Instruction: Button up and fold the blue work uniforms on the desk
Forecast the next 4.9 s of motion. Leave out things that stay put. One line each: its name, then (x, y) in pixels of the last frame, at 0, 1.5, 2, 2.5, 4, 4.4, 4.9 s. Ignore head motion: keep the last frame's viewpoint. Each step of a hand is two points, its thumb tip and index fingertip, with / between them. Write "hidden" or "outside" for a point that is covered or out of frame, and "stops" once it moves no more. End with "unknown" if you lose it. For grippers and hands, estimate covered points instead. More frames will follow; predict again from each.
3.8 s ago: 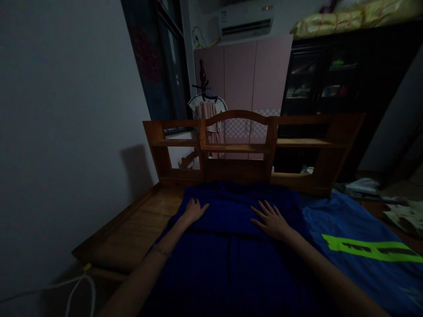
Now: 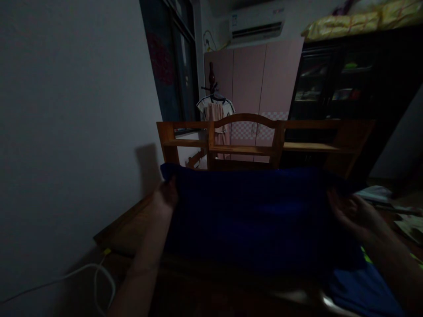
dark blue work jacket with reflective stripes: (258, 220) (244, 222) (242, 237) (245, 245) (241, 247) (240, 243) (240, 243)
left hand: (169, 181)/(173, 175) (174, 228)/(171, 227) (144, 240)/(143, 235) (195, 196)/(199, 195) (193, 195)/(192, 188) (241, 210)/(240, 199) (245, 217)/(242, 207)

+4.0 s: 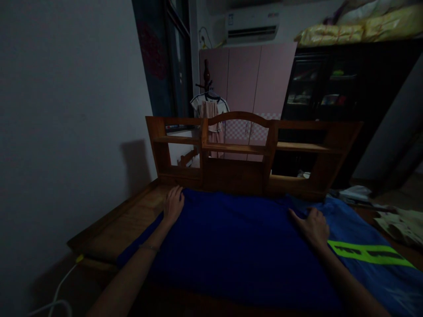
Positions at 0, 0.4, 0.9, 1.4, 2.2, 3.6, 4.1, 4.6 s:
dark blue work jacket with reflective stripes: (235, 247) (234, 243) (234, 243) (234, 243) (233, 247) (230, 186) (245, 220) (247, 255)
left hand: (185, 193)/(184, 186) (235, 208)/(233, 197) (239, 215)/(236, 205) (247, 249)/(244, 230) (149, 280)/(163, 254) (148, 148)/(156, 139) unknown
right hand: (294, 210)/(309, 208) (296, 261)/(293, 235) unknown

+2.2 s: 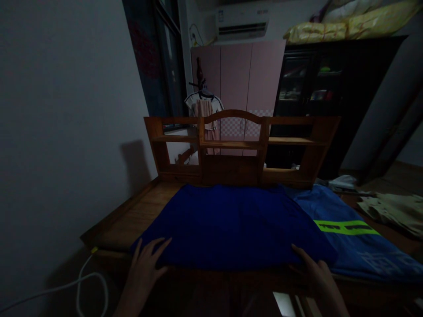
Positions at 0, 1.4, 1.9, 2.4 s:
dark blue work jacket with reflective stripes: (233, 227) (228, 174) (242, 203) (244, 235)
left hand: (160, 262)/(171, 240) (156, 146)/(161, 139) unknown
right hand: (294, 248)/(295, 251) (297, 152)/(292, 157) (347, 120)/(331, 139) unknown

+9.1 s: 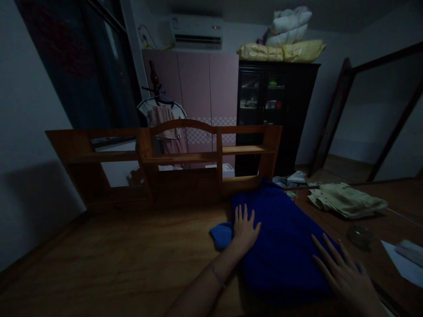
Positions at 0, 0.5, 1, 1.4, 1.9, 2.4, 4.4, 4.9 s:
dark blue work jacket with reflective stripes: (281, 238) (281, 238) (281, 238) (281, 238) (281, 238) (281, 238) hidden (210, 220)
left hand: (265, 226)/(258, 212) (279, 306)/(294, 293) (292, 316)/(286, 281) outside/(268, 297) (162, 270)/(158, 298) (156, 274)/(150, 309) unknown

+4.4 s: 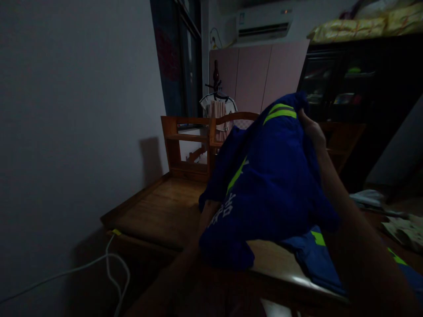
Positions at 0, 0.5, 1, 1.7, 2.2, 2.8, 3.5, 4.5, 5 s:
dark blue work jacket with reflective stripes: hidden (263, 200) (246, 216) (239, 219) (237, 232) (233, 233) (238, 215) (242, 174) (277, 225)

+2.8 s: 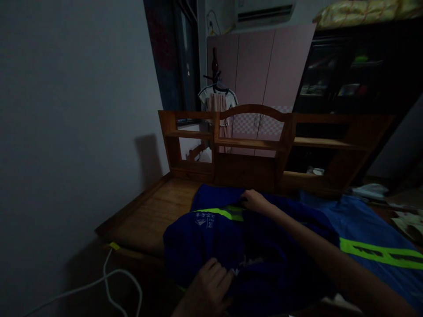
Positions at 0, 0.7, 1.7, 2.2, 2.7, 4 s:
dark blue work jacket with reflective stripes: (250, 245) (251, 224) (262, 180) (307, 240) (296, 239) (253, 229)
left hand: (233, 295)/(234, 277) (201, 225)/(204, 221) (167, 135)/(179, 127) (237, 211)/(234, 208) (259, 213)/(249, 205) (181, 188)/(176, 183)
right hand: (246, 201)/(242, 199) (290, 188)/(284, 182) (354, 121)/(344, 121) unknown

